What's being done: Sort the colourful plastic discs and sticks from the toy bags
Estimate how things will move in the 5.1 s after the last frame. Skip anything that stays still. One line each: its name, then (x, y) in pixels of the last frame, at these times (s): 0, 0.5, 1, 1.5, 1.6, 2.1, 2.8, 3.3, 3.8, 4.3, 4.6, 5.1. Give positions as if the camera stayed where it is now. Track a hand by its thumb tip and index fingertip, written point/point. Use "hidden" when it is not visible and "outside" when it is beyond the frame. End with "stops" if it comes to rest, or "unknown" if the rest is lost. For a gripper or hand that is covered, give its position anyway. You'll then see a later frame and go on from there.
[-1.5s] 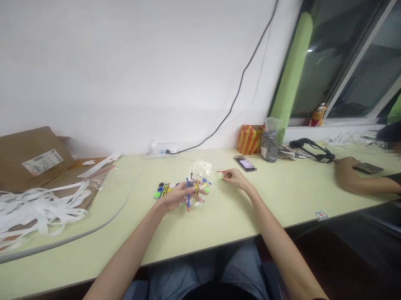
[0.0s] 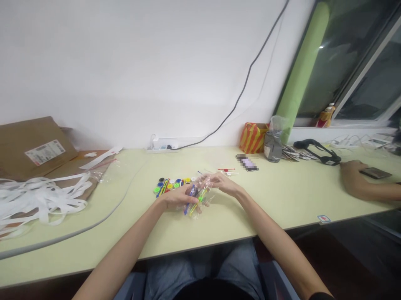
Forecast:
clear plastic bag of toy pieces: (197, 197) (191, 183) (197, 192) (199, 199) (200, 198) (199, 196) (199, 188) (198, 195) (198, 196) (195, 192) (198, 191) (194, 169)
green disc with stick: (200, 198) (193, 182) (200, 196) (201, 205) (201, 204) (202, 201) (202, 195) (199, 203) (198, 205) (197, 201) (201, 198) hidden
white disc with stick: (229, 173) (229, 173) (217, 169) (208, 177) (207, 177) (207, 179) hidden hidden hidden hidden hidden hidden
red disc with stick: (226, 170) (226, 170) (226, 170) (226, 170) (226, 170) (226, 170) (226, 168) (215, 174) (198, 182) (194, 184) (199, 184) hidden
left hand: (200, 203)/(208, 189) (195, 187)/(200, 174) (199, 198)/(206, 183) (200, 204)/(209, 189) (201, 204)/(209, 189) (200, 199)/(208, 187) (196, 184)/(205, 178) (200, 199)/(209, 182) (199, 200)/(208, 184) (199, 193)/(207, 181) (202, 193)/(207, 185) (199, 181)/(195, 166)
right hand: (206, 185)/(201, 187) (234, 175)/(233, 175) (221, 167)/(220, 168) (207, 177)/(208, 175) (208, 175)/(208, 174) (207, 180)/(207, 181) (229, 170)/(225, 169) (218, 171)/(216, 172) (202, 177)/(199, 178) (216, 167)/(202, 177) (213, 173)/(211, 176) (206, 179)/(202, 165)

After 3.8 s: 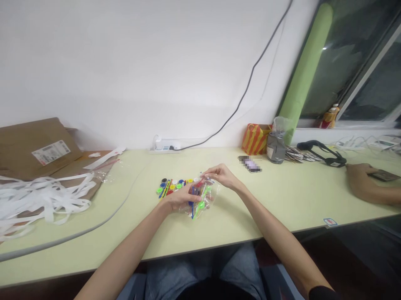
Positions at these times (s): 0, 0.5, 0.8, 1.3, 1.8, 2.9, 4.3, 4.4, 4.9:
clear plastic bag of toy pieces: (201, 197) (199, 192) (201, 192) (197, 170) (195, 169) (207, 193) stops
left hand: (203, 201)/(211, 184) (203, 193)/(210, 182) (205, 193)/(210, 185) (202, 182)/(198, 166) (201, 181)/(193, 163) (206, 185)/(208, 186) (200, 178)/(202, 175) stops
right hand: (206, 177)/(202, 178) (219, 168)/(205, 178) (217, 173)/(215, 176) (209, 179)/(205, 165) (209, 174)/(205, 176) (211, 171)/(207, 177) (213, 172)/(211, 171) (213, 172)/(211, 171) (214, 175)/(214, 173)

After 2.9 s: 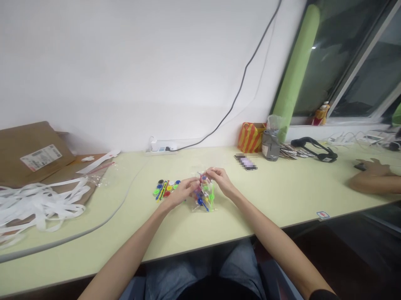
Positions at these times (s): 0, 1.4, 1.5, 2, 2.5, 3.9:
clear plastic bag of toy pieces: (204, 193) (202, 192) (202, 191) (202, 193) (202, 193) (197, 164)
left hand: (202, 185)/(205, 186) (196, 178)/(197, 175) (196, 179)/(197, 174) (194, 176)/(195, 175) (194, 176)/(195, 179) (190, 149)/(188, 156)
right hand: (207, 171)/(203, 177) (208, 172)/(207, 171) (209, 172)/(207, 171) (210, 175)/(210, 173) (208, 175)/(206, 171) (206, 144)/(207, 150)

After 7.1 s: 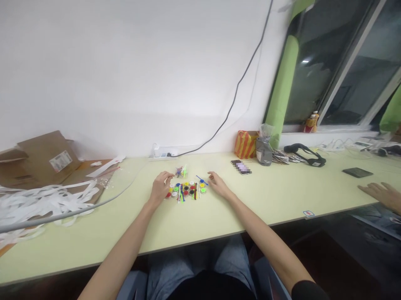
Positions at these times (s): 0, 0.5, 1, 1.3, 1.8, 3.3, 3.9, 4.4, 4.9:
blue plastic disc: (202, 181) (202, 181) (202, 181) hidden hidden (208, 181) (209, 179) (212, 178) (198, 179)
left hand: (171, 177)/(176, 177) (171, 180)/(177, 180) (173, 181)/(179, 182) (174, 181)/(180, 183) (176, 182)/(181, 184) (185, 185)/(190, 188) (189, 186)/(194, 190) (193, 185)/(198, 183) (199, 181)/(197, 182)
right hand: (209, 181)/(207, 174) (219, 176)/(215, 173) (206, 182)/(201, 179) (204, 183)/(200, 181) (206, 182)/(202, 181) (206, 183)/(205, 182) (207, 181)/(205, 175) (209, 176)/(208, 178) (197, 175)/(200, 178)

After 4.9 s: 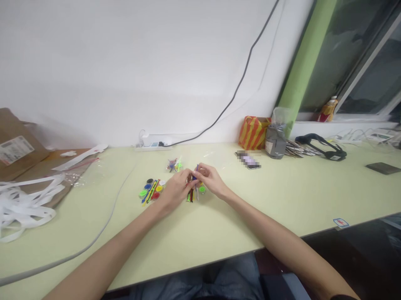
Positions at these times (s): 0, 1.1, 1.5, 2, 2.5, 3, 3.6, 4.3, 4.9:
blue plastic disc: (194, 177) (208, 170) stops
blue plastic stick: (197, 171) (212, 167) (212, 171) (212, 170) (215, 171) hidden hidden hidden hidden
yellow plastic disc: (200, 183) (200, 183) (200, 183) (200, 183) (200, 183) (200, 183) (203, 177) (205, 170) (200, 181)
left hand: (196, 180)/(193, 180) (193, 183)/(195, 166) (190, 184)/(197, 168) (189, 182)/(195, 167) (190, 184)/(198, 169) (187, 183)/(197, 172) (184, 184)/(197, 176) (192, 183)/(197, 176) (192, 182)/(199, 173)
right hand: (193, 172)/(197, 176) (209, 171)/(207, 172) (211, 173)/(210, 174) (209, 173)/(209, 174) (218, 172)/(214, 165) (206, 171)/(201, 168) (204, 177)/(203, 179) (206, 170)/(206, 171) (210, 172)/(208, 170)

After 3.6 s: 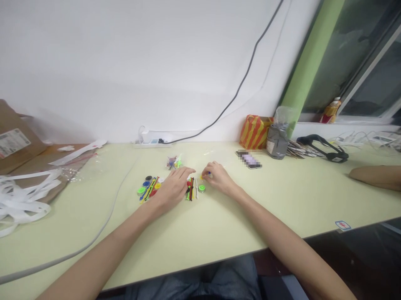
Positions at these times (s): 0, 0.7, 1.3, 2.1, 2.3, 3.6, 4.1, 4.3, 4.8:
blue plastic disc: (209, 172) (209, 172) (209, 171) (193, 177) (192, 177) (192, 175) (204, 170) stops
blue plastic stick: hidden hidden hidden (212, 175) (205, 165) (186, 174) (200, 169) stops
yellow plastic disc: (204, 176) (205, 168) (200, 179) (200, 179) (200, 179) (200, 179) (200, 179) (200, 179) (191, 171)
left hand: (183, 182)/(197, 174) (192, 181)/(198, 175) (192, 181)/(199, 172) (196, 181)/(195, 178) (196, 181)/(195, 177) (198, 180)/(197, 175) (192, 179)/(190, 189) (192, 179)/(189, 189) (193, 178)/(195, 168)
right hand: (204, 176)/(203, 177) (207, 168)/(206, 169) (210, 170)/(208, 169) (217, 177)/(219, 178) (206, 166)/(206, 171) (195, 173)/(196, 174) (208, 169)/(207, 170) (207, 166)/(206, 165) (193, 172)/(195, 171)

